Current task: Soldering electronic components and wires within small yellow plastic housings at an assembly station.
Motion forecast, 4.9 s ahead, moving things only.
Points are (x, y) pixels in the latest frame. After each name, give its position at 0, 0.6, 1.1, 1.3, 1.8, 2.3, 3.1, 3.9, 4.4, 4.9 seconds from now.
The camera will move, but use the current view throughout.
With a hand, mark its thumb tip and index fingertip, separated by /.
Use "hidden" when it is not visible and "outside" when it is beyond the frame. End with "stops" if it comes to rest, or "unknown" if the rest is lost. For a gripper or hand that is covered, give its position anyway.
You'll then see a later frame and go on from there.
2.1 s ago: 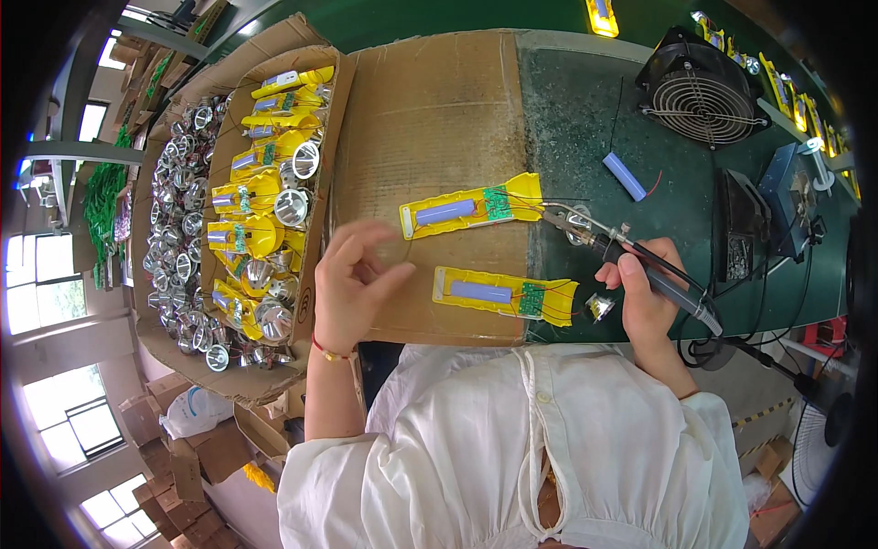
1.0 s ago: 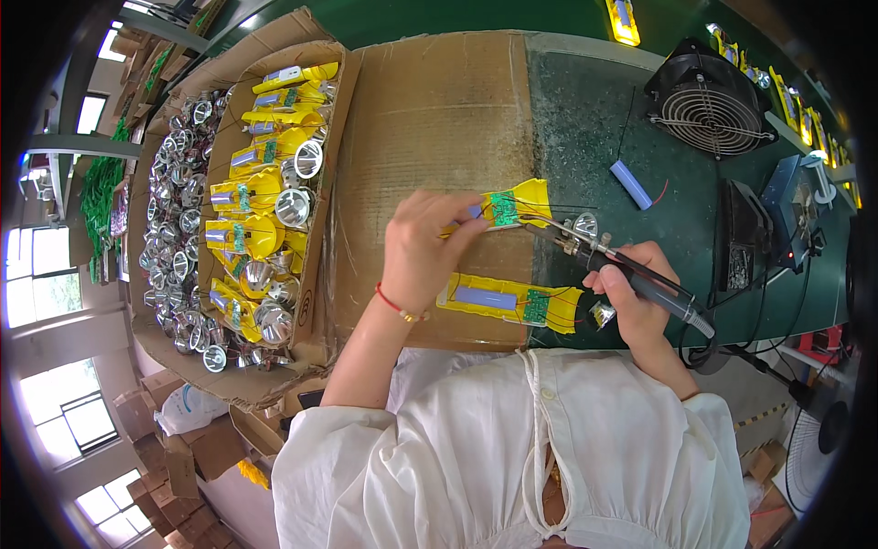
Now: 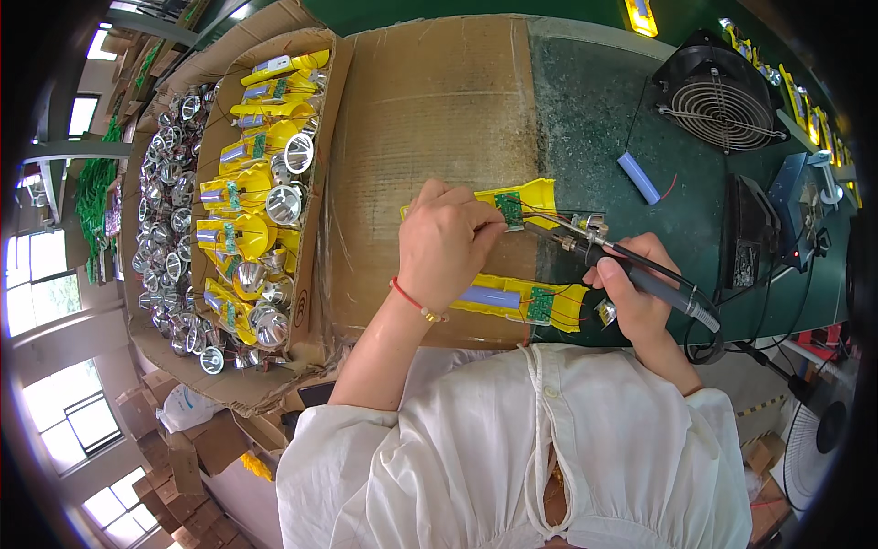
soldering iron with solder feeder: (627, 269) (624, 270) (641, 270) (654, 267) (694, 247) (684, 255) (654, 319) (623, 318) stops
yellow housing with battery and circuit board: (491, 205) (492, 207) (495, 207) (495, 203) outside (457, 9) stops
yellow housing with battery and circuit board: (514, 299) (514, 299) (514, 299) (514, 299) (514, 299) (514, 299) (517, 251) stops
left hand: (494, 224)/(493, 220) (491, 224)/(493, 221) (492, 222)/(491, 220) (487, 222)/(486, 211) (425, 19)/outside (504, 224)/(508, 154) (516, 268)/(517, 263) (512, 261)/(507, 261) (510, 259)/(503, 260) (505, 256)/(501, 253)
right hand: (602, 260)/(610, 253) (596, 258)/(605, 254) (619, 257)/(625, 251) (637, 254)/(642, 246) (688, 236)/(691, 236) (681, 242)/(682, 240) (639, 305)/(645, 299) (606, 305)/(613, 301) (616, 305)/(622, 300) (614, 303)/(620, 298)

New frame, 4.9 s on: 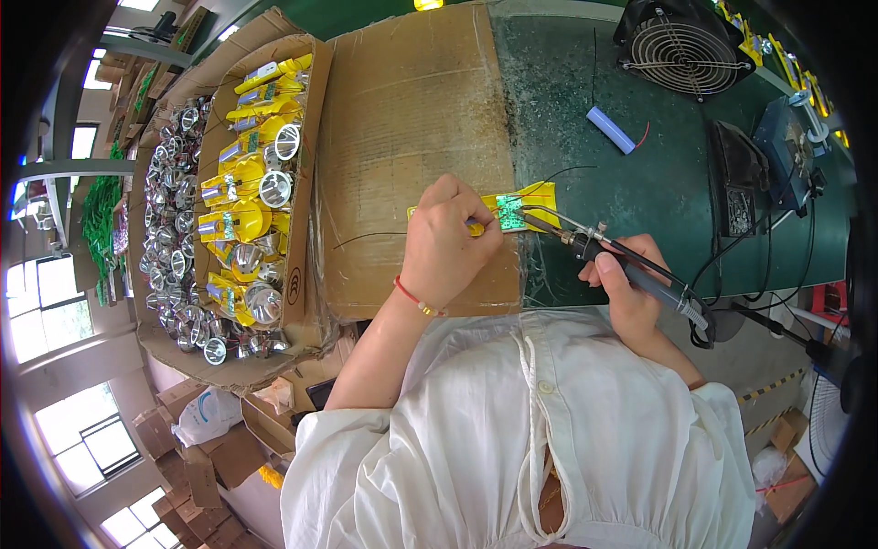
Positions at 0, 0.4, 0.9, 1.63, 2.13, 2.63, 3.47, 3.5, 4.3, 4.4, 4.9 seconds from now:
soldering iron with solder feeder: (619, 264) (613, 262) (621, 263) (621, 263) (629, 265) (622, 267) (621, 272) (620, 272) (623, 272) (630, 269) (664, 252)
left hand: (487, 219)/(483, 216) (485, 219)/(481, 216) (488, 221)/(483, 220) (485, 221)/(483, 215) (492, 220)/(483, 214) (425, 232)/(427, 216) (494, 229)/(492, 227) stops
right hand: (602, 253)/(609, 249) (593, 254)/(600, 248) (607, 252)/(613, 246) (602, 254)/(609, 248) (612, 255)/(619, 247) (611, 261)/(618, 254) (604, 262)/(611, 255) (605, 261)/(611, 255) (605, 265)/(613, 258) (613, 264)/(621, 254) (646, 238)/(653, 232)

